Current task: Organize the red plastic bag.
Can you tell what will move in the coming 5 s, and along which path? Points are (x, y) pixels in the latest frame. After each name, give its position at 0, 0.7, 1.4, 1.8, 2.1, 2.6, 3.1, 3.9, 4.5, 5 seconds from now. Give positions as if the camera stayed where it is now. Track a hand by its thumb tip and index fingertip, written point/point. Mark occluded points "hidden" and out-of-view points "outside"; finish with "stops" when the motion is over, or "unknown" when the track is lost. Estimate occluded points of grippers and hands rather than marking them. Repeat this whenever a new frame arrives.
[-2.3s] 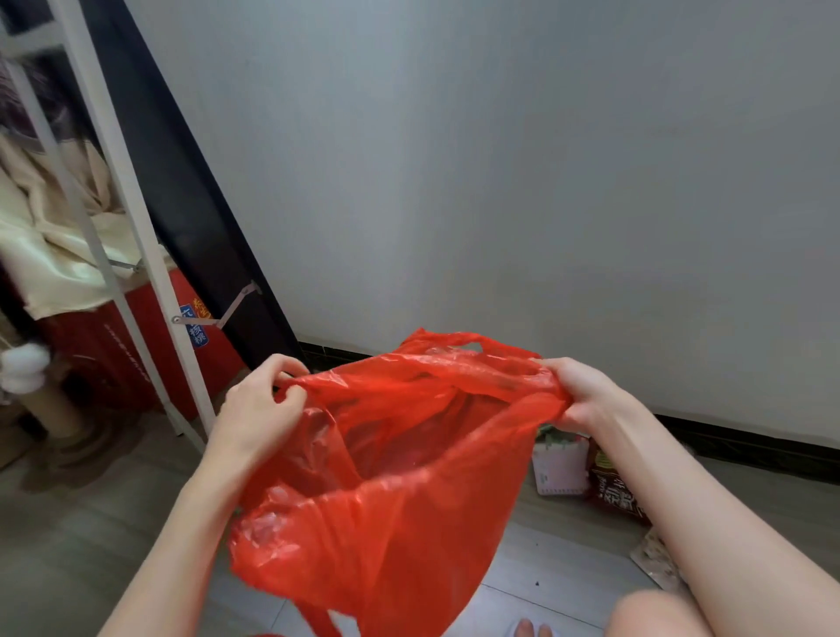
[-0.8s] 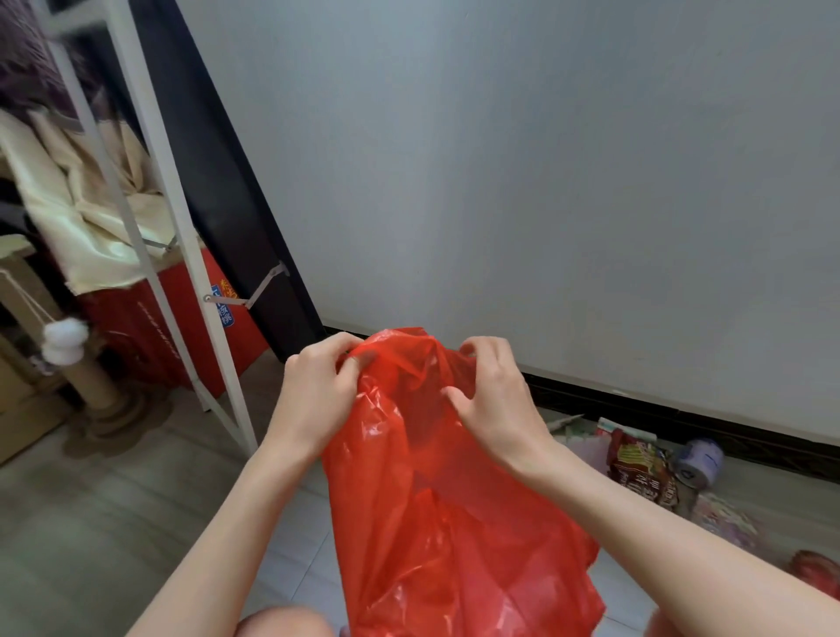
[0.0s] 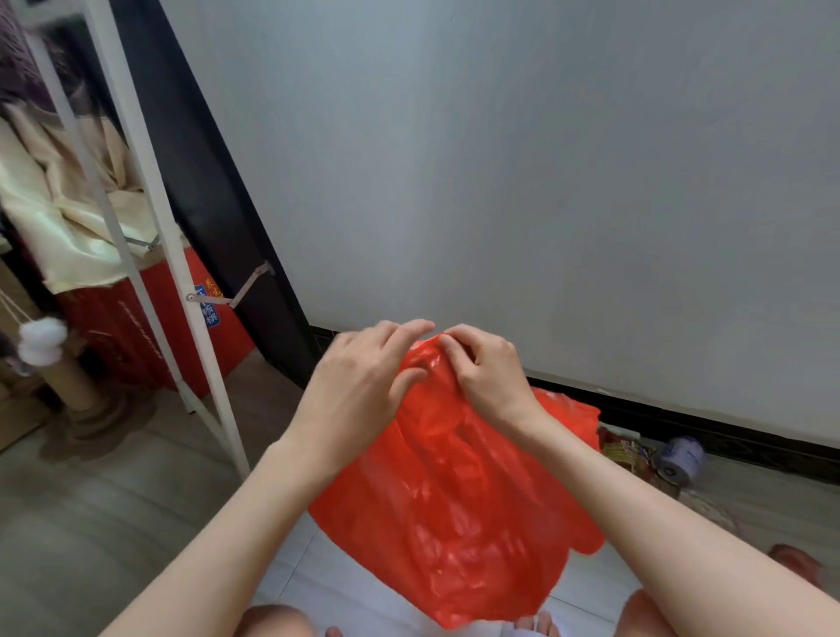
red plastic bag: (453, 486) (400, 447) (384, 488) (408, 474) (411, 478) (419, 529) (433, 520) (389, 555) (360, 521) (372, 499)
left hand: (432, 374)/(428, 330) (328, 357)/(340, 358) (381, 346)/(375, 354) (346, 337)/(349, 348) (335, 332)/(329, 332) (411, 439)/(417, 436) (463, 564)/(476, 524) (442, 570)/(448, 523) (384, 508)/(382, 485) (392, 533)/(416, 486)
right hand: (441, 334)/(433, 344) (481, 332)/(464, 332) (446, 345)/(464, 333) (490, 355)/(473, 316) (502, 371)/(482, 358) (478, 428)/(470, 432) (486, 423)/(484, 421) (446, 460)/(444, 417) (400, 408)/(398, 401) (429, 416)/(424, 414)

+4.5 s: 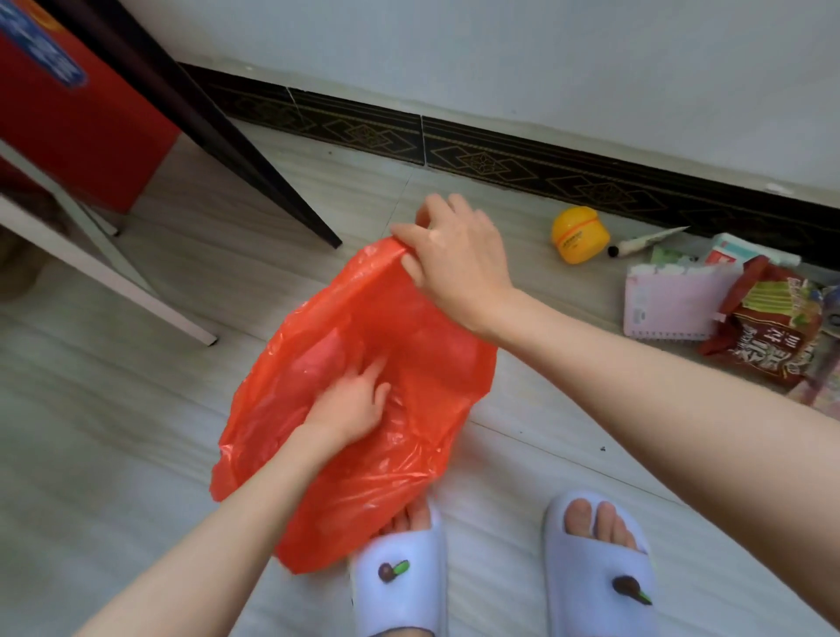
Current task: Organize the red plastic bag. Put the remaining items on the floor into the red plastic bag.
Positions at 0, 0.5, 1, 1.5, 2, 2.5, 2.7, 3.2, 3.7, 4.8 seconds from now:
red plastic bag: (354, 401) (369, 372) (326, 347) (329, 346) (329, 346) (329, 346) (329, 346) (329, 346) (329, 346) (343, 318)
small purple box: (447, 285) (447, 285) (447, 285) (447, 285) (471, 298) (502, 333) (501, 330) (505, 364) (334, 358) (544, 355)
pink spiral notebook: (677, 301) (677, 301) (677, 301) (677, 301) (659, 302) (645, 333) (624, 340) (589, 379) (412, 376) (564, 333)
left hand: (389, 381)/(386, 344) (402, 414)/(436, 354) (401, 461)/(407, 394) (512, 379)/(521, 324) (530, 347)/(505, 310) (502, 366)/(497, 324) (516, 361)/(499, 335) (499, 404)/(504, 370) (358, 383)/(343, 363) (318, 245)/(327, 243)
right hand: (401, 242)/(398, 226) (457, 252)/(449, 246) (426, 258)/(423, 258) (625, 324)/(624, 293) (658, 304)/(660, 248) (645, 311)/(649, 287) (628, 315)/(634, 298) (608, 333)/(619, 330) (438, 362)/(447, 360) (425, 289)/(429, 287)

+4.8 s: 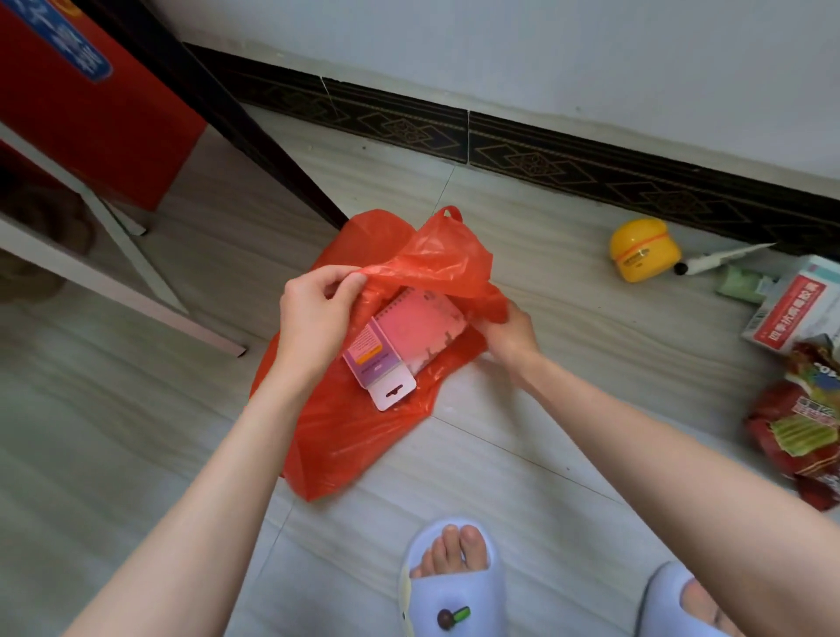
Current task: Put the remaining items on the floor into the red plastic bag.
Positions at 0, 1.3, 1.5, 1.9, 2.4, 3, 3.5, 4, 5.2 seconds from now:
red plastic bag: (381, 341) (583, 360) (575, 401) (570, 404) (571, 387) (556, 392) stops
round yellow jar: (644, 250) (644, 250) (644, 250) (644, 250) (644, 250) (644, 250) (654, 250) (691, 266) (521, 349)
dark red instant noodle packet: (801, 420) (801, 420) (801, 420) (801, 420) (801, 420) (801, 420) (813, 432) outside (607, 440)
left hand: (359, 269)/(369, 268) (600, 336)/(661, 274) (601, 321)/(650, 272) (588, 308)/(620, 280) (494, 294)/(516, 254) (730, 351)/(750, 308) (661, 281)/(658, 213) (703, 295)/(679, 237) (508, 395)/(522, 332)
right hand: (468, 309)/(472, 305) (669, 400)/(664, 368) (627, 522)/(590, 444) (601, 537)/(571, 510) (720, 497)/(704, 494) outside (807, 402)/outside outside (604, 409)/(597, 395)

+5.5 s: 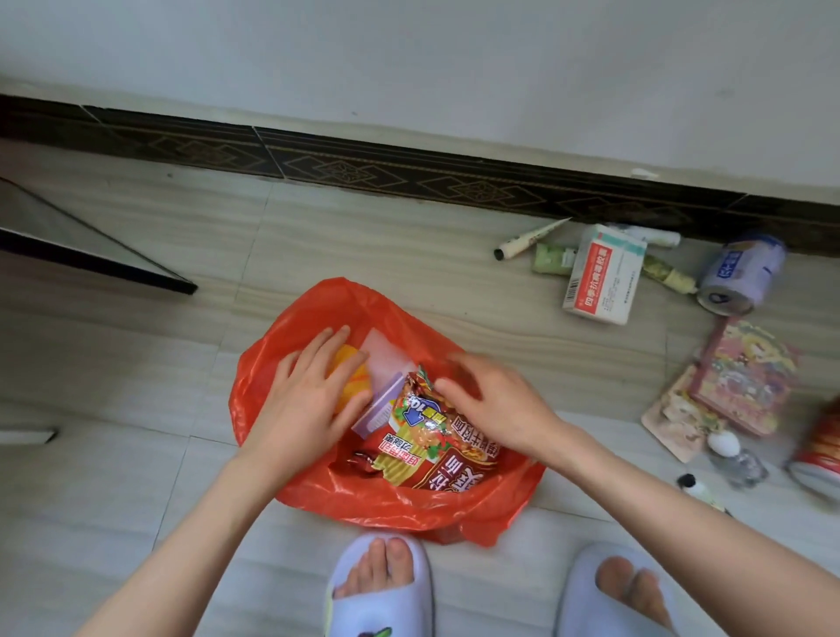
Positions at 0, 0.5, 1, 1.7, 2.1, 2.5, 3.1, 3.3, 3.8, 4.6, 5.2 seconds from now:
red plastic bag: (381, 414) (381, 414) (381, 414) (381, 414) (382, 415) (387, 412) (423, 388) (411, 376) stops
dark red instant noodle packet: (427, 440) (470, 380) stops
cream tube with black cap: (529, 239) (529, 239) (520, 229) (339, 353) (414, 337) stops
white and red medicine box: (605, 273) (604, 274) (597, 272) (394, 453) (414, 435) stops
small light green bottle: (554, 260) (554, 260) (554, 260) (554, 260) (554, 260) (554, 260) (554, 260) (554, 260) (567, 260) (406, 296) (379, 321)
lavender and blue can: (742, 274) (742, 274) (742, 274) (742, 274) (742, 274) (742, 274) (742, 274) (742, 274) (744, 265) (552, 268) (451, 301)
left hand: (370, 391)/(362, 355) (498, 274)/(510, 229) (500, 247)/(504, 232) (325, 378)/(316, 374) (391, 338)/(408, 324) (439, 292)/(451, 296) (494, 259)/(494, 256) (543, 254)/(550, 229) (557, 270)/(578, 232) (425, 315)/(423, 279) (364, 301)/(363, 273)
right hand: (434, 381)/(441, 349) (600, 284)/(648, 279) (602, 279)/(614, 260) (418, 434)/(411, 417) (452, 377)/(454, 369) (449, 350)/(462, 345) (559, 293)/(550, 302) (663, 289)/(665, 287) (709, 271)/(767, 275) (532, 311)/(543, 247) (454, 337)/(454, 278)

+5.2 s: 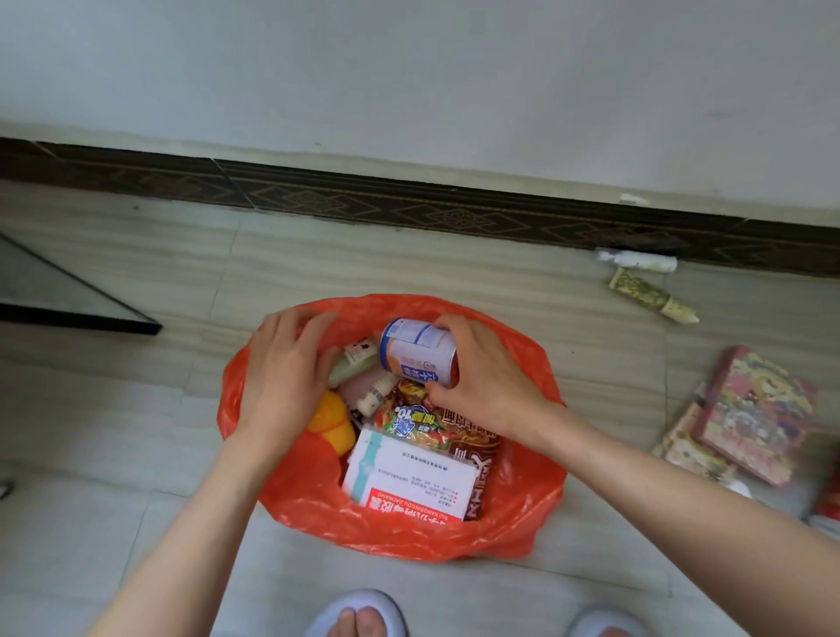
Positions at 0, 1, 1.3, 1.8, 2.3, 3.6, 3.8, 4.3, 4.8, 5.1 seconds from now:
lavender and blue can: (421, 351) (469, 355) stops
small white tube: (639, 260) (639, 260) (639, 260) (621, 270) (542, 277) (342, 407) stops
yellow-green patterned tube: (652, 296) (652, 296) (647, 294) (676, 329) (649, 322) (461, 435) stops
pink cartoon box: (756, 414) (756, 414) (756, 414) (756, 414) (756, 414) (756, 414) (756, 414) (756, 412) (781, 423) (738, 406)
red can: (828, 506) (828, 506) (828, 506) (828, 506) (828, 506) (828, 506) outside (804, 481) (783, 480) (782, 439)
left hand: (331, 347)/(331, 315) (519, 318)/(523, 287) (580, 295)/(619, 257) (579, 287)/(602, 261) (529, 269)/(537, 253) (604, 458)/(609, 410) (679, 445)/(682, 378) (770, 472)/(748, 372) (768, 435)/(781, 381) (712, 391)/(746, 358)
right hand: (430, 386)/(430, 319) (640, 346)/(648, 320) (679, 336)/(673, 307) (680, 357)/(680, 345) (644, 351)/(650, 336) (767, 468)/(779, 442) outside outside (825, 490)/outside (829, 462)/outside

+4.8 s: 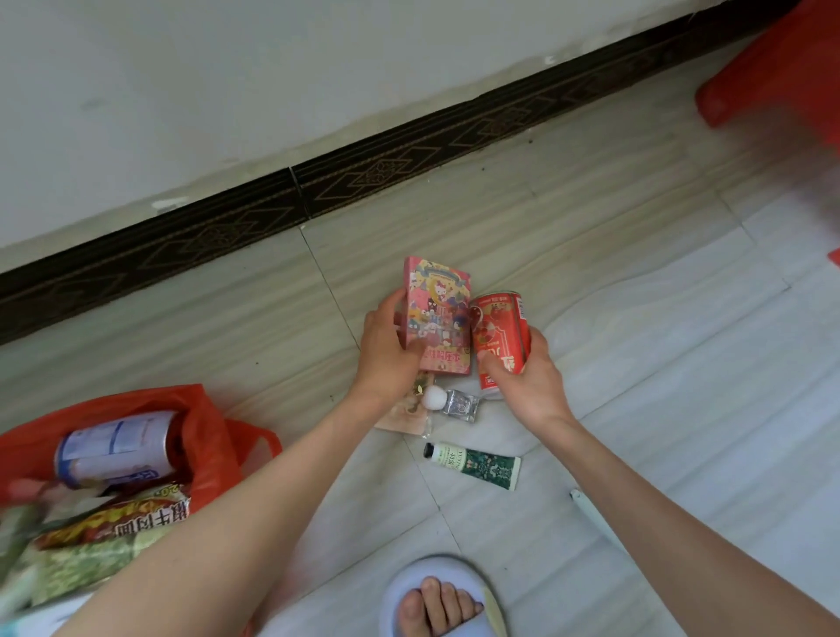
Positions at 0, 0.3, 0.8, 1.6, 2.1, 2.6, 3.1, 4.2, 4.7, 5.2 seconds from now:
red plastic bag: (118, 512) (118, 512) (118, 512) (103, 563) (67, 582) (66, 566) (34, 573) stops
pink cartoon box: (437, 315) (371, 335) outside (3, 610) stops
red can: (501, 340) (451, 326) (160, 456) outside outside outside stops
flat peach packet with hang tab: (408, 410) (408, 410) (408, 410) (408, 410) (408, 410) (408, 410) (408, 410) (366, 368) (197, 393) outside
small glass bottle with white ball cap: (453, 403) (453, 403) (453, 403) (453, 403) (453, 403) (453, 403) hidden (465, 394) (340, 395) (112, 559)
left hand: (424, 335)/(410, 285) (329, 343)/(339, 297) outside outside outside outside (210, 507)/(217, 446) (378, 407)/(351, 358) (227, 459)/(192, 380) outside
right hand: (480, 350)/(514, 322) (426, 347)/(463, 302) (78, 541)/(129, 424) outside outside outside (400, 420)/(399, 382) (452, 403)/(460, 383) (319, 402)/(329, 383) (97, 566)/(105, 527)

